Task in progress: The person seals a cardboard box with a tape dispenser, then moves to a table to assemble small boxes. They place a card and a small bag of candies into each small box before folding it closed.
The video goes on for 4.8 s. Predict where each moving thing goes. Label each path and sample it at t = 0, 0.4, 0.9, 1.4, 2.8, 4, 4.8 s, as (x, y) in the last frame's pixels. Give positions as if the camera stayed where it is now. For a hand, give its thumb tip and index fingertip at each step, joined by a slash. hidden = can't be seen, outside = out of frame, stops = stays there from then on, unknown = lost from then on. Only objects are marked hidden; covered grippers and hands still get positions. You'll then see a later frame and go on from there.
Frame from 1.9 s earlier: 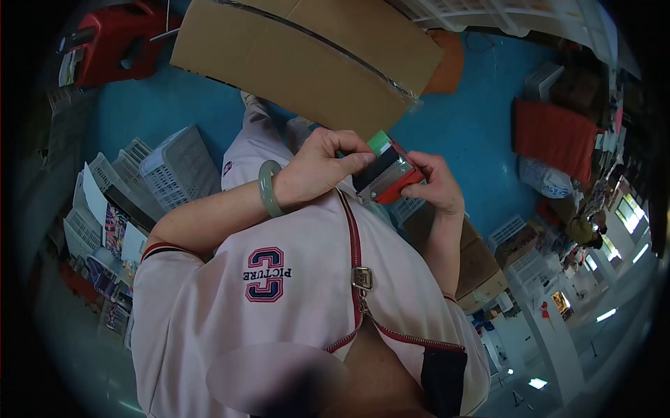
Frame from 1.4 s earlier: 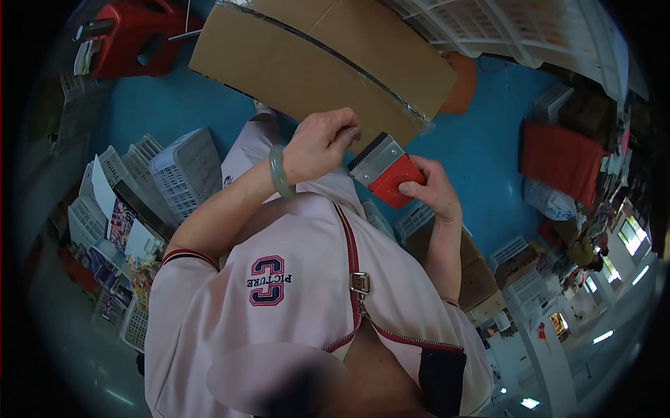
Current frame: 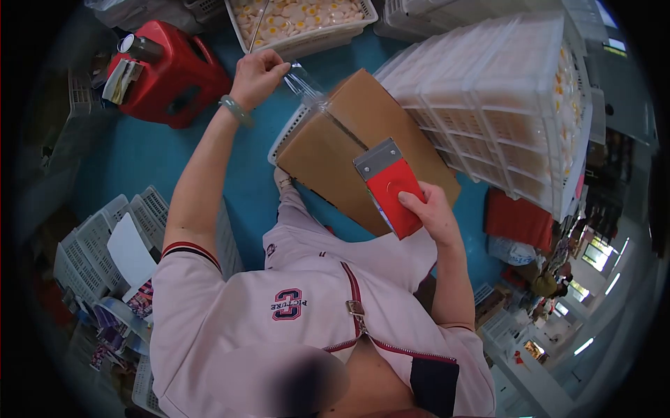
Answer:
red tape dispenser: (392, 190) (390, 125) (399, 127) (372, 126) (400, 171) (388, 166) (459, 242)
left hand: (287, 65)/(281, 70) (274, 57)/(269, 62) (299, 61)/(301, 65) (298, 84)/(294, 90) (325, 118)/(321, 104) (364, 135)/(352, 108) (349, 127)/(346, 106)
right hand: (399, 194)/(394, 193) (396, 123)/(394, 130) (402, 121)/(400, 129) (376, 122)/(375, 130) (401, 167)/(402, 176) (386, 163)/(398, 168) (461, 240)/(460, 240)

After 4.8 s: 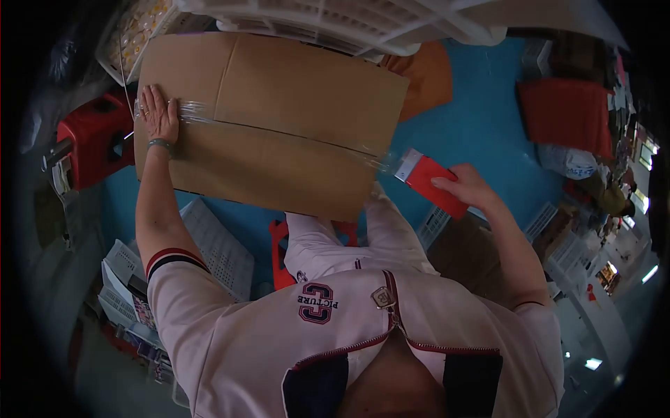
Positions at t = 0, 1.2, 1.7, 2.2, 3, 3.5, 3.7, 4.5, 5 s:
red tape dispenser: (431, 182) (412, 166) (396, 155) (422, 161) (436, 219) (360, 286) (337, 312) (319, 382) (355, 372)
left hand: (172, 99)/(152, 84) (374, 168)/(384, 155) (372, 174)/(376, 155) (363, 179)/(357, 167) (402, 181)/(411, 159) (165, 97)/(140, 101) (184, 90)/(158, 90) (308, 239)/(319, 222) (314, 329)/(323, 321)
right hand: (431, 179)/(439, 177) (423, 166)/(420, 167) (403, 158)/(404, 158) (403, 164)/(401, 160) (437, 220)/(443, 223) (363, 291)/(356, 293) (340, 319)/(332, 316) (323, 385)/(315, 382) (355, 370)/(353, 370)

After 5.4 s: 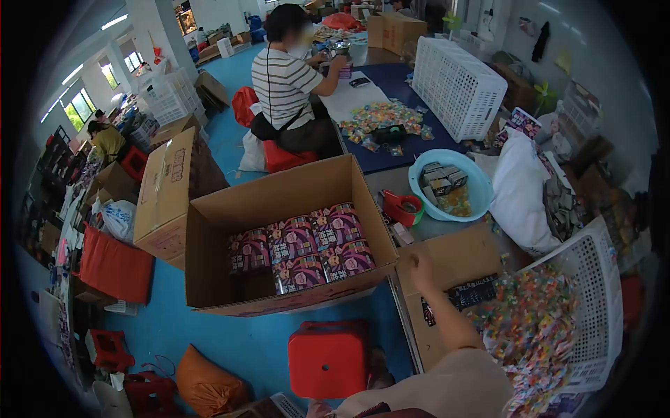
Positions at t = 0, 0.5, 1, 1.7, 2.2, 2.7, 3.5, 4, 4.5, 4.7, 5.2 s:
left hand: (325, 380)/(314, 375) (282, 396)/(278, 390) outside outside outside (398, 365)/(406, 356) (380, 343)/(380, 339) (431, 353)/(434, 348) (449, 351)/(467, 340) (451, 353)/(469, 342) (454, 348)/(479, 331)
right hand: (409, 265)/(412, 259) outside outside outside outside outside (377, 413)/(374, 411) (410, 391)/(412, 389) (477, 365)/(483, 365) (475, 352)/(485, 352) (476, 348)/(483, 348)

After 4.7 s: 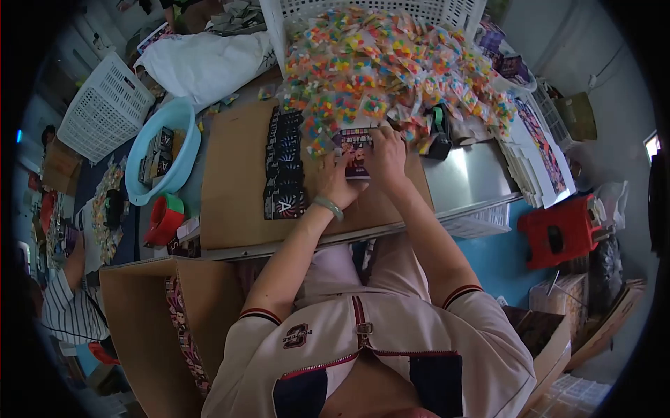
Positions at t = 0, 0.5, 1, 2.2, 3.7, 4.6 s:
small purple printed box: (356, 153) (361, 161) (351, 192) (342, 245) (346, 286) (346, 288)
left hand: (360, 182)/(349, 155) (353, 177)/(332, 139) (344, 191)/(331, 163) (326, 237)/(316, 222) (327, 276)/(325, 271) (332, 274)/(336, 270)
right hand: (366, 146)/(371, 132) (361, 144)/(365, 135) (350, 179)/(350, 173) (353, 243)/(358, 223) (360, 275)/(363, 271) (362, 276)/(358, 272)

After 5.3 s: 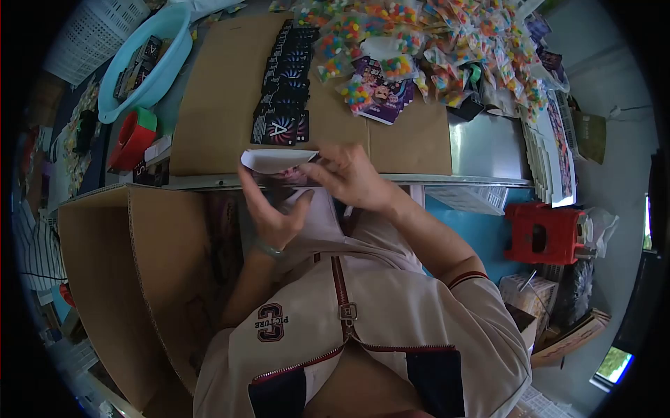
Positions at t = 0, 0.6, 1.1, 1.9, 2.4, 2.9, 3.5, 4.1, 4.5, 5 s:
small purple printed box: (281, 171) (250, 177) (242, 172) (242, 172) (243, 172) (243, 172) (278, 162) (283, 160) (281, 163) (278, 158)
small bag of colorful candies: (356, 94) (342, 100) (265, 149) (266, 147) (266, 147) (266, 147) (282, 142) (305, 134) (291, 140) hidden
black printed card: (274, 130) (274, 130) (268, 154) (272, 150) (272, 150) (272, 150) (278, 141) (288, 127) (277, 149) (286, 141)
left hand: (300, 185)/(238, 158) (288, 180)/(223, 162) (284, 173)/(217, 159) (282, 176)/(217, 158) (282, 175)/(218, 158) (282, 175)/(215, 160) (308, 182)/(257, 144) (321, 164)/(261, 139) (323, 167)/(261, 145) (325, 168)/(257, 140)
right hand: (306, 169)/(306, 158) (338, 103)/(350, 96) (287, 159)/(281, 132) (282, 135)/(286, 109) (290, 115)/(297, 104) (292, 124)/(289, 117) (300, 151)/(285, 129) (314, 122)/(294, 108) (294, 142)/(282, 114) (306, 160)/(303, 133)

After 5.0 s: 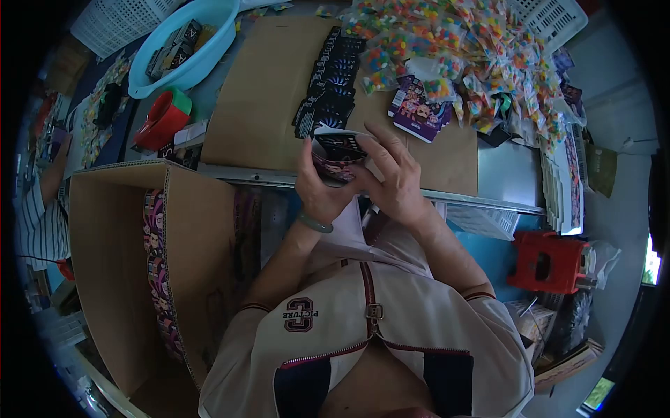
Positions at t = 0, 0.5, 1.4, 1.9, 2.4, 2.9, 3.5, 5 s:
small purple printed box: (338, 160) (341, 160) (351, 164) (353, 167) (407, 165) (529, 181) (532, 186) (532, 186)
small purple printed box: (417, 109) (417, 109) (417, 109) (417, 109) (417, 109) (417, 109) (416, 107) (361, 239)
left hand: (368, 176)/(307, 140) (366, 176)/(310, 142) (331, 165)/(332, 156) (334, 167)/(340, 152) (391, 159)/(396, 151) (423, 122)/(403, 110) (410, 116)/(393, 99) (346, 219)/(345, 214)
right hand: (356, 166)/(360, 140) (356, 172)/(357, 144) (372, 178)/(371, 161) (372, 181)/(370, 166) (388, 183)/(408, 148) (527, 172)/(537, 166) (419, 108)/(428, 94) (384, 226)/(383, 222)

